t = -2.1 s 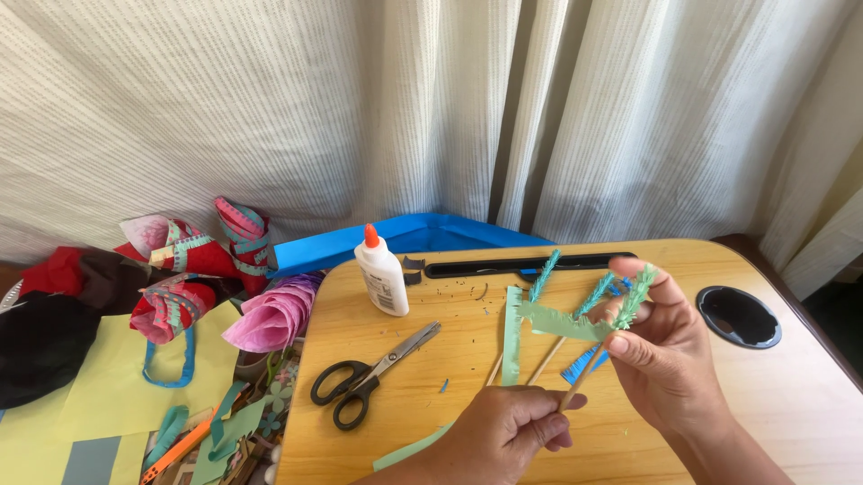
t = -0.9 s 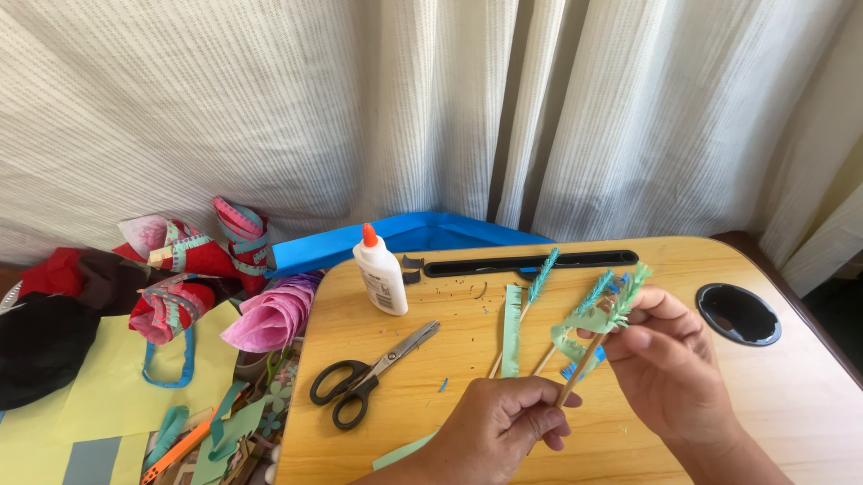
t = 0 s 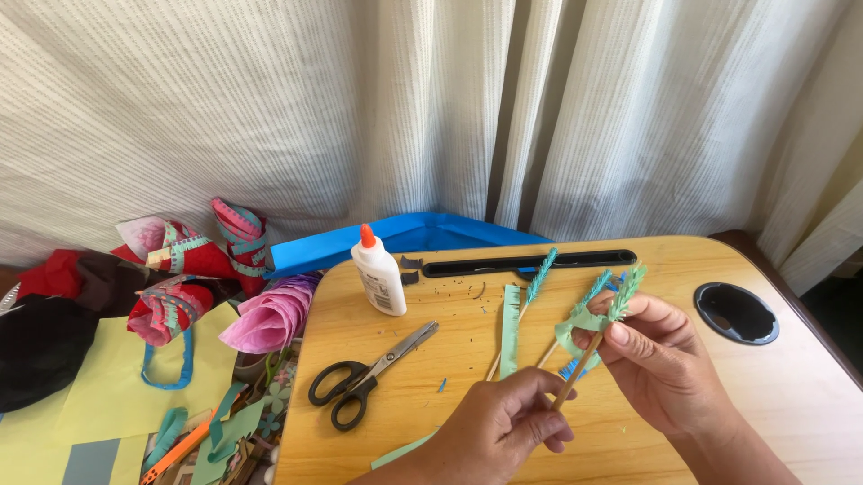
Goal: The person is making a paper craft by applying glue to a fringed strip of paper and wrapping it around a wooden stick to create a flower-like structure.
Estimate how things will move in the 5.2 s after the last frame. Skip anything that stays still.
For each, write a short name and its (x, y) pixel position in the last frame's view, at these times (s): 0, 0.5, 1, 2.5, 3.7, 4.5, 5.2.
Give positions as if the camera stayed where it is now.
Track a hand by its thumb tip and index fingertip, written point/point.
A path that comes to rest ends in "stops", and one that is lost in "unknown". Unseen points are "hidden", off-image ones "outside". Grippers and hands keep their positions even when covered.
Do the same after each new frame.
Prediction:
wooden stick wrapped with light green fringed paper: (597, 341) (598, 338) (599, 341) (602, 360) (604, 370) stops
left hand: (560, 416)/(570, 401) (555, 408)/(572, 401) (552, 406)/(569, 395) (560, 422)/(589, 397) (556, 417)/(574, 421) (557, 421)/(571, 418) (561, 418)/(557, 421)
right hand: (616, 334)/(609, 313) (612, 337)/(600, 312) (617, 335)/(603, 310) (611, 354)/(599, 286) (612, 372)/(589, 292) (610, 380)/(594, 289) (603, 376)/(596, 287)

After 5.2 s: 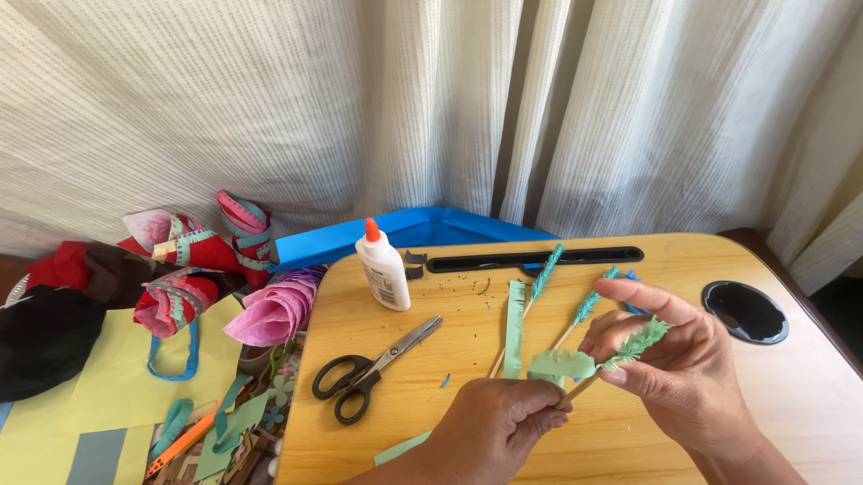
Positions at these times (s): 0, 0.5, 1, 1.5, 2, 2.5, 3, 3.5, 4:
wooden stick wrapped with light green fringed paper: (605, 368) (604, 366) (604, 367) (604, 365) (602, 362) (603, 363) (603, 365) (637, 336) (646, 343)
left hand: (565, 415)/(560, 418) (566, 414)/(560, 415) (567, 418)/(558, 417) (570, 424)/(557, 425) (567, 421)/(547, 422) (567, 419)/(545, 422) (564, 413)/(534, 420) (566, 415)/(583, 428) (564, 413)/(576, 427)
right hand: (608, 373)/(602, 283) (601, 370)/(601, 286) (604, 371)/(600, 288) (603, 370)/(603, 278) (602, 367)/(603, 275) (604, 370)/(607, 273) (602, 373)/(608, 270) (650, 330)/(647, 239) (650, 334)/(656, 232)

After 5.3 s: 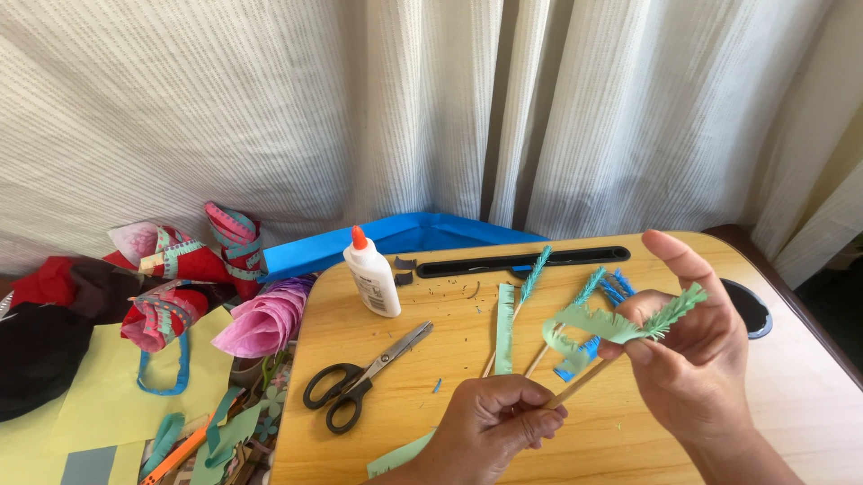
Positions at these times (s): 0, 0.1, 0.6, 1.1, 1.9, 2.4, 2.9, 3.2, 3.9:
left hand: (558, 419)/(560, 413) (559, 422)/(560, 415) (564, 423)/(567, 420) (563, 420)/(566, 416) (547, 399)/(558, 406) (546, 397)/(549, 399) (545, 398)/(539, 397) stops
right hand: (631, 347)/(649, 240) (629, 345)/(650, 240) (626, 343)/(644, 237) (631, 338)/(662, 235) (639, 335)/(683, 223) (630, 339)/(679, 225) (629, 336)/(685, 224) (626, 337)/(692, 223) (619, 339)/(664, 225)

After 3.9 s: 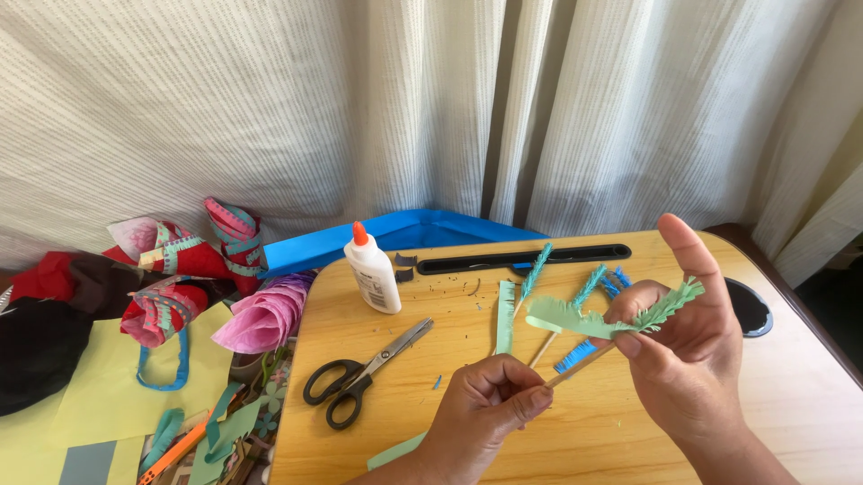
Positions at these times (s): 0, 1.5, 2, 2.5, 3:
wooden stick wrapped with light green fringed paper: (622, 335) (577, 357) (641, 335) (586, 386) (642, 364)
left hand: (549, 395)/(540, 394) (492, 333)/(500, 315) (515, 322)/(512, 339) (454, 335)/(463, 346) (551, 335)/(547, 332)
right hand: (623, 337)/(669, 222) (580, 355)/(634, 226) (649, 325)/(655, 205) (583, 387)/(555, 261) (641, 365)/(606, 240)

